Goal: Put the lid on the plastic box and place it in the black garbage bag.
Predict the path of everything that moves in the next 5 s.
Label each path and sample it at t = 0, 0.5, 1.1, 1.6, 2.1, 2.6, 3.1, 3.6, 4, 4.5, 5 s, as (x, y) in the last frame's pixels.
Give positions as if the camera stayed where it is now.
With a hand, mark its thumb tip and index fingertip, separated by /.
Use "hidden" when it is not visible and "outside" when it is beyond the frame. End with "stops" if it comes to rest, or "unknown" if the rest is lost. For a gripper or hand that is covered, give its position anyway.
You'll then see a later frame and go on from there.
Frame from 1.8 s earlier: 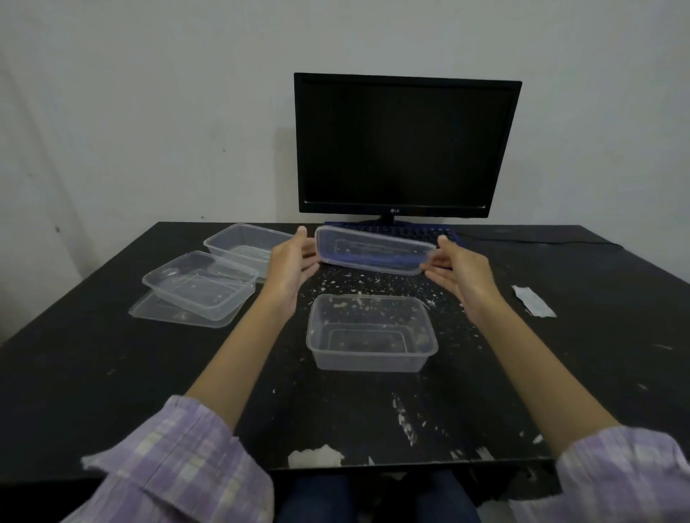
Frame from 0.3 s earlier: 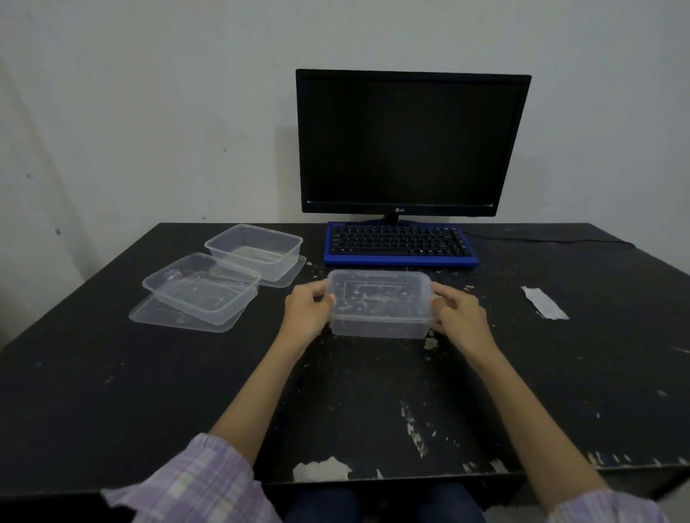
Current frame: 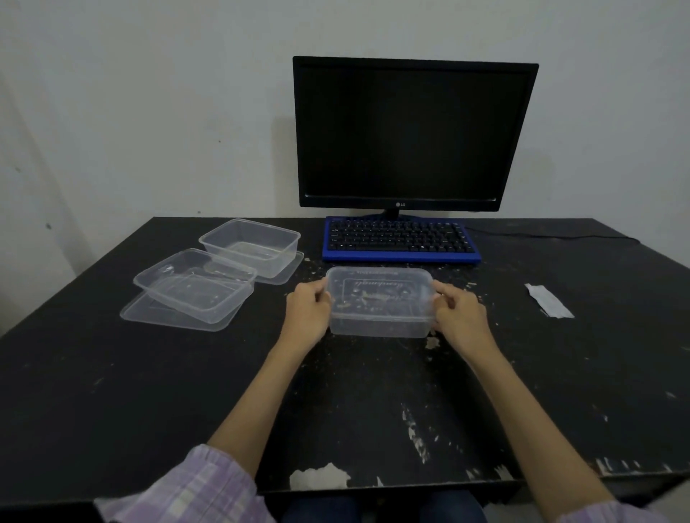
clear plastic lid: (379, 292) (379, 293) (280, 330) outside outside outside hidden hidden hidden hidden hidden
clear plastic box: (379, 314) (380, 312) (285, 355) outside outside outside hidden hidden hidden hidden hidden
shallow clear plastic box: (195, 285) (195, 285) (195, 285) (195, 285) (195, 285) (195, 285) (195, 285) (195, 285) (195, 285) (195, 286) (267, 285)
left hand: (325, 289)/(342, 282) (330, 291)/(336, 284) (191, 337)/(200, 313) outside outside outside outside outside (67, 360)/(75, 345) (149, 264)/(129, 264) (210, 262)/(216, 264)
right hand: (437, 294)/(432, 276) (433, 294)/(427, 279) (354, 326)/(346, 326) outside outside/(176, 515) outside outside outside (179, 377)/(165, 375) (225, 291)/(241, 288) (318, 275)/(313, 286)

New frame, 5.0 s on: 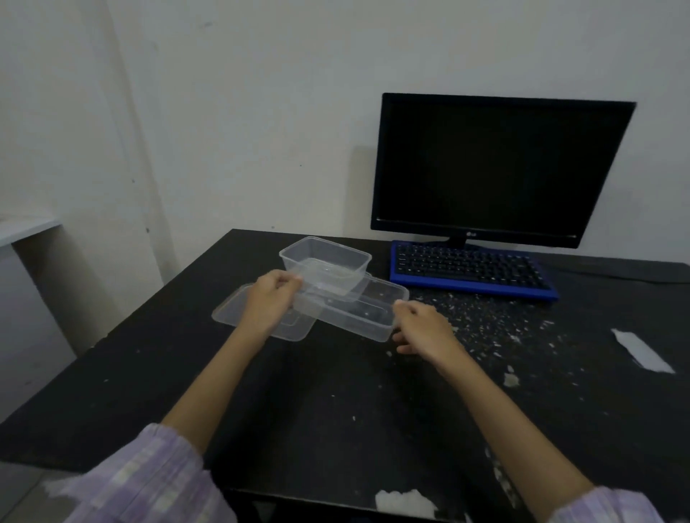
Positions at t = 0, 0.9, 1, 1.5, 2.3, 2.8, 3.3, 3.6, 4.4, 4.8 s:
shallow clear plastic box: (347, 303) (458, 325) (458, 325) (458, 325) (458, 325) (458, 325) (458, 332) (456, 331) (447, 322) (371, 350)
clear plastic lid: (264, 313) (264, 313) (264, 313) (277, 311) (393, 252) (465, 307) (459, 316) (457, 316) (448, 305) (371, 330)
left hand: (299, 277)/(302, 278) (363, 288)/(360, 280) (331, 283)/(329, 277) (250, 287)/(237, 285) (328, 232)/(343, 235) (409, 298)/(409, 290) (408, 312)/(402, 302) (405, 312)/(400, 304) (389, 302)/(391, 298) (294, 326)/(297, 324)
right hand: (397, 298)/(391, 308) (480, 301)/(477, 292) (435, 302)/(427, 297) (326, 315)/(326, 324) (467, 250)/(451, 258) (518, 309)/(521, 303) (516, 324)/(517, 313) (514, 325)/(513, 313) (501, 322)/(495, 317) (439, 336)/(432, 329)

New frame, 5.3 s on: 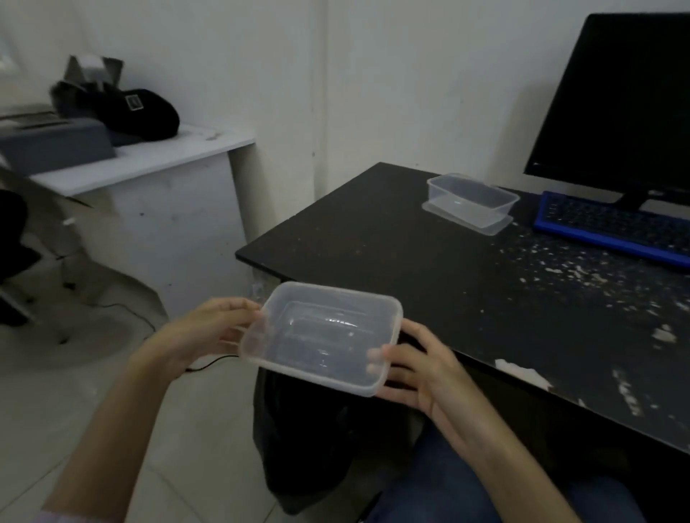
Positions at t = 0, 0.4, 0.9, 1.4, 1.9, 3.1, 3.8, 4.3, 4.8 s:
shallow clear plastic box: (325, 344) (341, 387) (331, 384) (304, 417) hidden hidden hidden hidden hidden
clear plastic lid: (323, 334) (333, 381) (323, 381) (296, 415) hidden hidden hidden hidden hidden
clear plastic box: (472, 201) (472, 201) (472, 201) (472, 201) (472, 201) (472, 201) (472, 197) (572, 220) (609, 257)
black garbage bag: (307, 431) (306, 409) (288, 398) (302, 394) (293, 398) (318, 354) hidden hidden hidden
left hand: (261, 314)/(270, 322) (294, 388)/(278, 385) (250, 396)/(248, 401) (259, 397)/(260, 399) (242, 388)/(250, 387) (380, 216)/(385, 218) (444, 175)/(428, 175) (523, 190)/(519, 196) (551, 227)/(552, 238)
right hand: (377, 355)/(381, 319) (357, 395)/(378, 355) (340, 386)/(362, 351) (297, 406)/(311, 381) (325, 433)/(376, 407) (436, 244)/(426, 245) (505, 205)/(505, 213) (629, 237)/(616, 248) (681, 272)/(664, 287)

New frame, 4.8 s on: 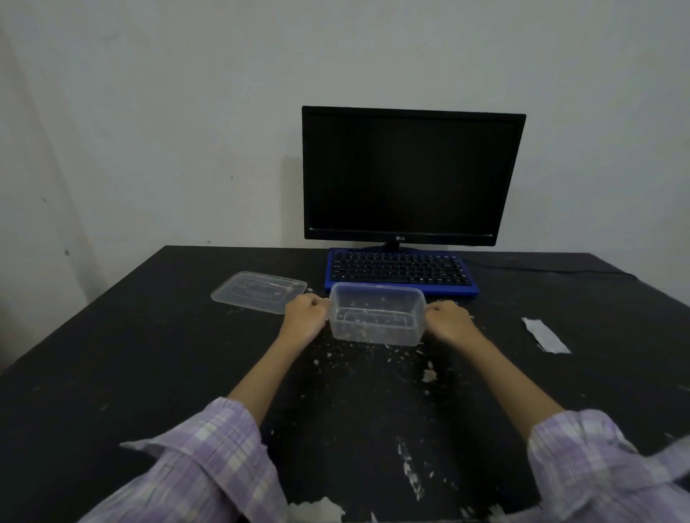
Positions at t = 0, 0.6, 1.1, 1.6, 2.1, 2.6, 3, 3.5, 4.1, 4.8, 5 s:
clear plastic box: (376, 314) (376, 313) (376, 313) (376, 313) (376, 313) (377, 321) (377, 321) (376, 321) (376, 320) (231, 404) outside
clear plastic lid: (259, 292) (259, 292) (257, 292) (289, 240) (376, 252) (378, 301) (377, 303) (376, 303) (376, 301) (225, 377) (87, 508)
left hand: (326, 298)/(331, 308) (246, 260)/(247, 266) (229, 278)/(219, 285) (245, 213)/(249, 223) (321, 234)/(331, 247) (331, 302)/(338, 301) (329, 306)/(334, 299) (327, 312)/(335, 304) (322, 307)/(329, 300) (121, 401)/(141, 394) outside
right hand: (425, 310)/(421, 324) (318, 273)/(316, 278) (296, 290)/(301, 294) (338, 239)/(329, 249) (436, 241)/(425, 260) (425, 302)/(425, 292) (430, 308)/(430, 298) (429, 308)/(424, 300) (428, 313)/(418, 311) (304, 381)/(301, 365) (192, 508)/(195, 468)

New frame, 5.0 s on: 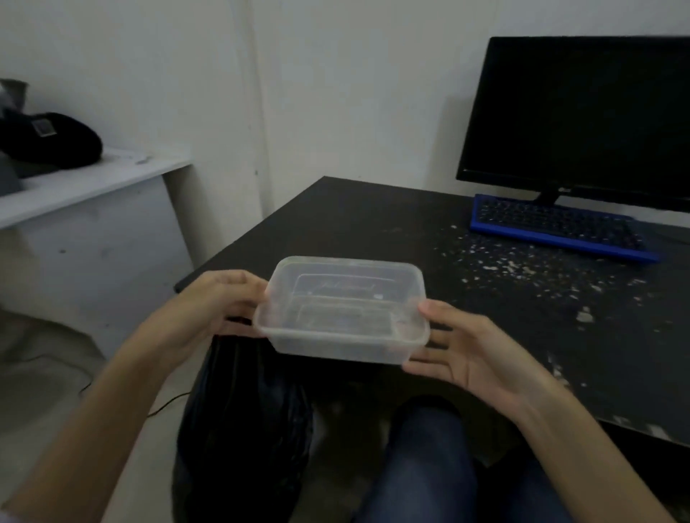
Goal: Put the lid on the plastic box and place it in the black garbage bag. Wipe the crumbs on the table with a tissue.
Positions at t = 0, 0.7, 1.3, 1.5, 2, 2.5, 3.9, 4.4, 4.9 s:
clear plastic box: (343, 321) (284, 412) hidden hidden hidden hidden hidden hidden hidden
clear plastic lid: (344, 299) (274, 406) hidden hidden hidden hidden hidden hidden hidden
black garbage bag: (243, 431) (239, 451) (245, 430) (242, 430) (257, 415) (257, 415) hidden hidden hidden
white tissue: outside outside outside outside outside outside (627, 293) (581, 271) (567, 299)
left hand: (270, 303)/(280, 300) (214, 435)/(201, 425) (210, 432)/(213, 423) (210, 429)/(208, 424) (243, 370)/(242, 359) (420, 291)/(423, 295) (627, 277)/(631, 262) (543, 262)/(540, 259) (517, 268)/(519, 259)
right hand: (416, 313)/(398, 305) (304, 408)/(323, 382) (243, 427)/(253, 414) (249, 436)/(253, 417) (291, 378)/(283, 365) (485, 320)/(476, 311) (638, 279)/(633, 274) (592, 267)/(584, 264) (571, 299)/(558, 298)

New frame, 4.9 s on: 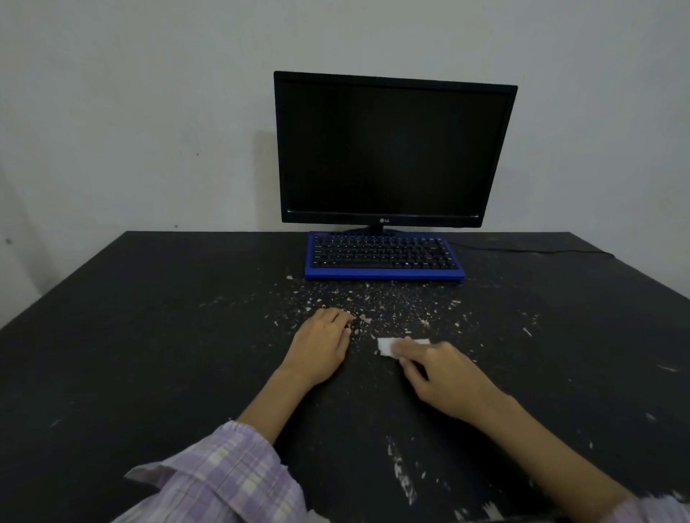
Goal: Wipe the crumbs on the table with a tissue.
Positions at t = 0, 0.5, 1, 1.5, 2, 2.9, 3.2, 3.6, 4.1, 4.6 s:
white tissue: (401, 346) (409, 317) (415, 305) (345, 287) (341, 314) (272, 262) (266, 250) (250, 261) (281, 265) (254, 266)
left hand: (350, 324)/(353, 309) (349, 323)/(353, 308) (329, 311)/(328, 298) (315, 306)/(318, 293) (315, 305)/(317, 293) (233, 291)/(235, 279) (229, 287)/(231, 272) stops
right hand: (400, 356)/(391, 352) (388, 338)/(394, 314) (389, 328)/(406, 304) (331, 306)/(339, 290) (334, 340)/(336, 317) (255, 278)/(280, 266) (248, 264)/(275, 253) (244, 277)/(257, 267) (262, 281)/(291, 267) (247, 291)/(262, 271)

